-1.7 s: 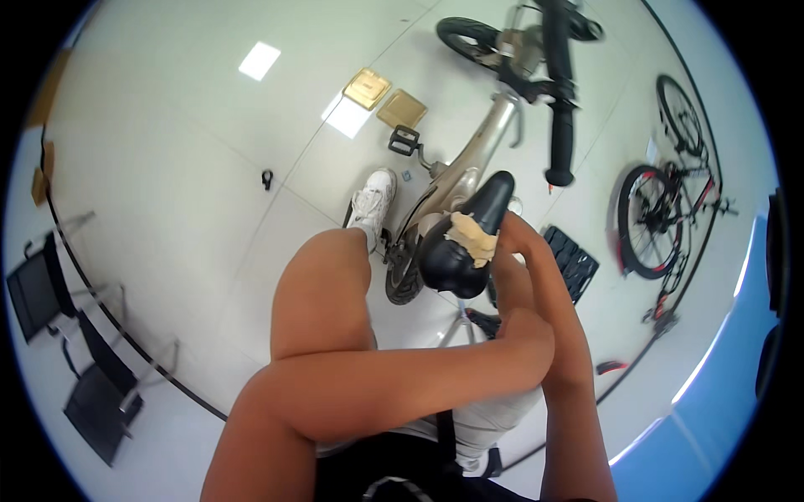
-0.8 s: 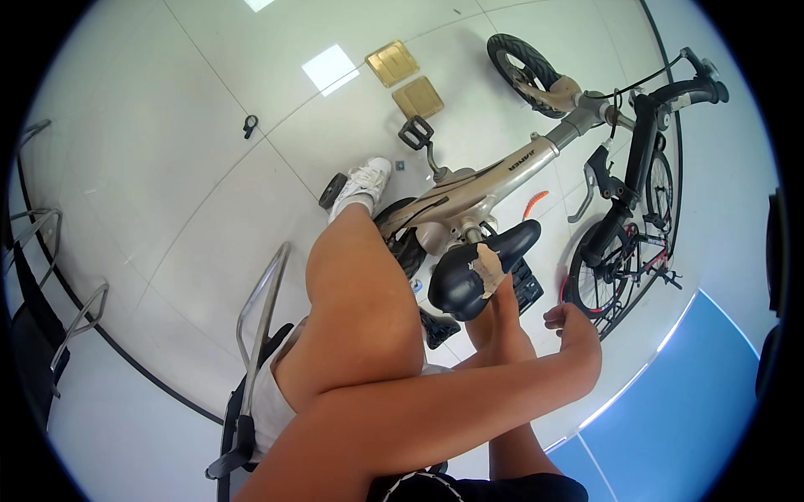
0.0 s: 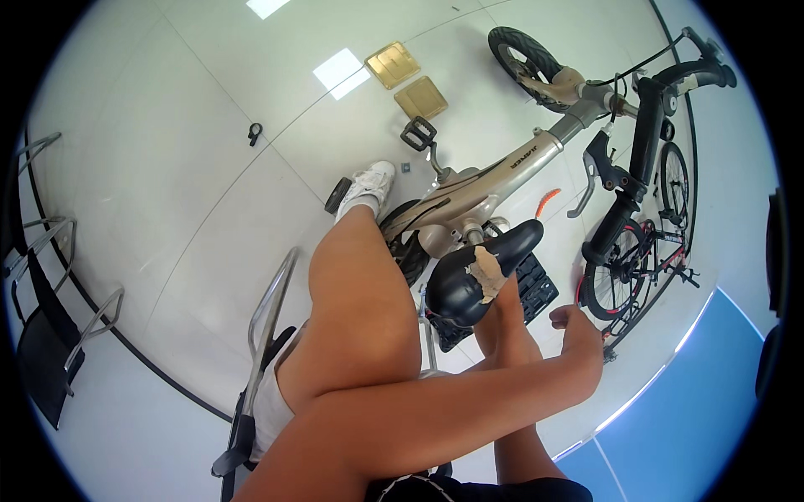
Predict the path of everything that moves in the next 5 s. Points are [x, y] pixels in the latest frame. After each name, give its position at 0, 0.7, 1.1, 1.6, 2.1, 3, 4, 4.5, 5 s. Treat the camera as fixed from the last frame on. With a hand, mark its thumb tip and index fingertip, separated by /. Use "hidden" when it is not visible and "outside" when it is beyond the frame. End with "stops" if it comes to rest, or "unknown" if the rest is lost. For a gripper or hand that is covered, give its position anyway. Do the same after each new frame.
black saddle with tan tape and seatpost: [482, 272] [482, 272] [482, 272] [463, 256] [501, 288] [529, 320] [539, 329] [546, 340] [546, 342]
left hand: [550, 370]/[559, 342] [500, 315]/[493, 294] [443, 188]/[426, 184] [426, 199]/[418, 207] [462, 176]/[450, 194] [524, 222]/[484, 216] [526, 207]/[511, 212] [537, 225]/[524, 229] [542, 250]/[526, 251]
right hand: [478, 253]/[479, 246] [481, 273]/[477, 272] [466, 250]/[462, 251] [455, 236]/[447, 223] [466, 256]/[456, 241] [454, 304]/[454, 274] [448, 300]/[454, 275] [447, 318]/[453, 286] [453, 321]/[441, 288]

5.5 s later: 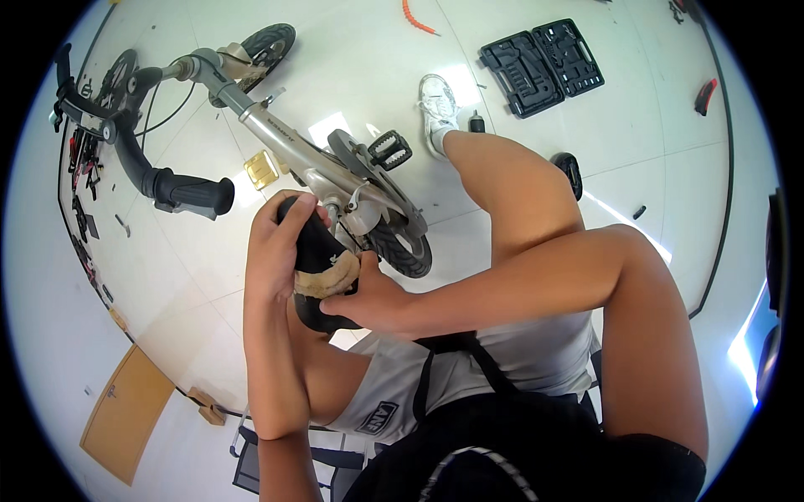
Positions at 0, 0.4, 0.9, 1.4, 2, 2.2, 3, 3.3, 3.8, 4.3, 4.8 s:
black saddle with tan tape and seatpost: [324, 269] [323, 267] [316, 271] [330, 245] [343, 258] [350, 255] [328, 261] [337, 261] [330, 267] [323, 256] [268, 389]
small champagne-colored bicycle: [295, 151] [295, 151] [295, 151] [284, 151] [293, 150] [290, 152] [290, 156] [298, 162] [294, 144] [296, 154] [310, 162]
left hand: [305, 195]/[315, 204] [280, 206]/[287, 210] [249, 217]/[267, 217] [259, 180]/[273, 210] [251, 216]/[266, 227] [254, 205]/[269, 221] [243, 214]/[255, 227] [242, 219]/[250, 237] [317, 163]/[318, 200] [242, 224]/[251, 229] [96, 346]/[133, 370]
right hand: [321, 306]/[356, 272] [336, 308]/[366, 258] [334, 297]/[359, 257] [311, 280]/[333, 249] [341, 289]/[368, 242] [337, 289]/[360, 245] [335, 297]/[359, 244] [334, 292]/[356, 241] [320, 298]/[346, 268] [352, 283]/[368, 240] [289, 433]/[290, 368]

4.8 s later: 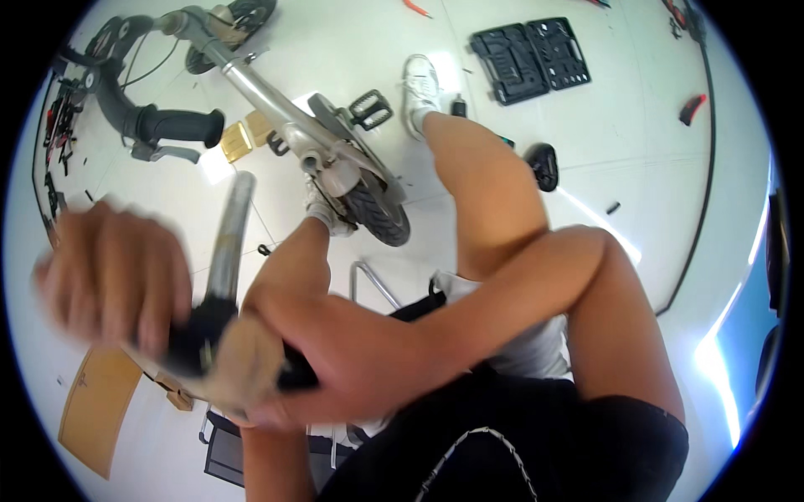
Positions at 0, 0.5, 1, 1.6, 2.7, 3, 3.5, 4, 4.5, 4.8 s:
black saddle with tan tape and seatpost: [235, 356] [157, 289] [247, 316] stops
silver quick-release clamp lever: [334, 153] [334, 153] [334, 153] hidden [350, 148] [350, 148] [348, 158] [331, 153] [341, 143] [349, 158]
left hand: [54, 263]/[91, 304] [69, 340]/[85, 344] [190, 313]/[195, 311] [148, 309]/[151, 283] [276, 155]/[284, 165] [310, 159]/[319, 170] [328, 156]/[335, 167] stops
right hand: [260, 397]/[264, 325] [269, 127]/[260, 151] [320, 83]/[322, 102] [371, 103]/[377, 103] [364, 160]/[361, 138] [361, 150]/[359, 140] [358, 167]/[357, 162] [336, 136]/[336, 131] [355, 135]/[348, 115] [355, 130]/[370, 163]

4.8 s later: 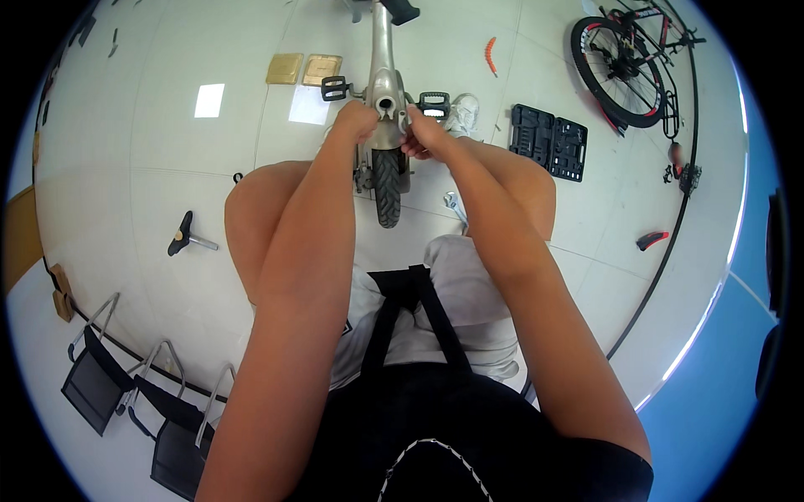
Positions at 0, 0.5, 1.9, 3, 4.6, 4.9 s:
silver quick-release clamp lever: [403, 120] [404, 106] [388, 118] [394, 121] [376, 119] [388, 112]
left hand: [372, 117]/[373, 125] [372, 118]/[373, 123] [363, 118]/[363, 123] [365, 118]/[364, 123] [352, 116]/[354, 119] [361, 118]/[361, 123]
right hand: [410, 107]/[403, 139] [412, 114]/[406, 101] [390, 123]/[380, 120] [398, 129]/[405, 122] [383, 117]/[375, 137] [395, 95]/[385, 99]

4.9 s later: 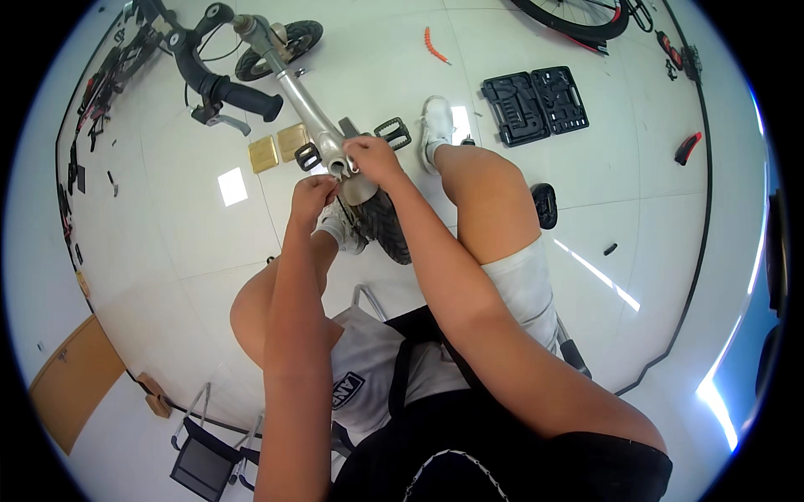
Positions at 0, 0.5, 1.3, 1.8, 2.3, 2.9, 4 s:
left hand: [334, 180]/[337, 183] [335, 179]/[340, 182] [332, 181]/[326, 180] outside/[519, 501] outside outside [222, 289]/[202, 277]
right hand: [348, 147]/[345, 153] [356, 153]/[354, 178] [366, 164]/[371, 165] [374, 181]/[380, 177] [384, 180]/[386, 170] [418, 175]/[413, 168] unknown

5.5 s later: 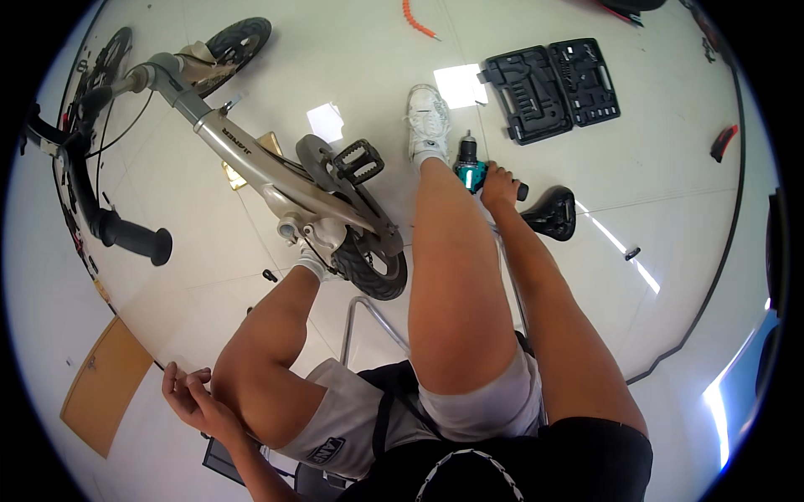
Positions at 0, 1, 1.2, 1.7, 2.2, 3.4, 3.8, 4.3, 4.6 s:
teal and black cordless drill: [477, 174] [474, 45] [405, 86] [385, 173] [391, 181] [402, 201] [410, 205] [408, 202] [402, 200]
left hand: [189, 377]/[174, 363] [81, 287]/[64, 254] [135, 183]/[144, 143] [123, 174]/[134, 144] [126, 161]/[139, 143] [85, 229]/[88, 208] [78, 262]/[82, 230] [81, 278]/[81, 246] [83, 280]/[78, 248]
right hand: [491, 186]/[495, 161] [465, 98]/[418, 83] [362, 181]/[293, 152] [355, 217]/[359, 214] [357, 212]/[364, 213] [366, 226]/[375, 232] [373, 230]/[373, 225] [370, 224]/[376, 227] [363, 221]/[374, 222]

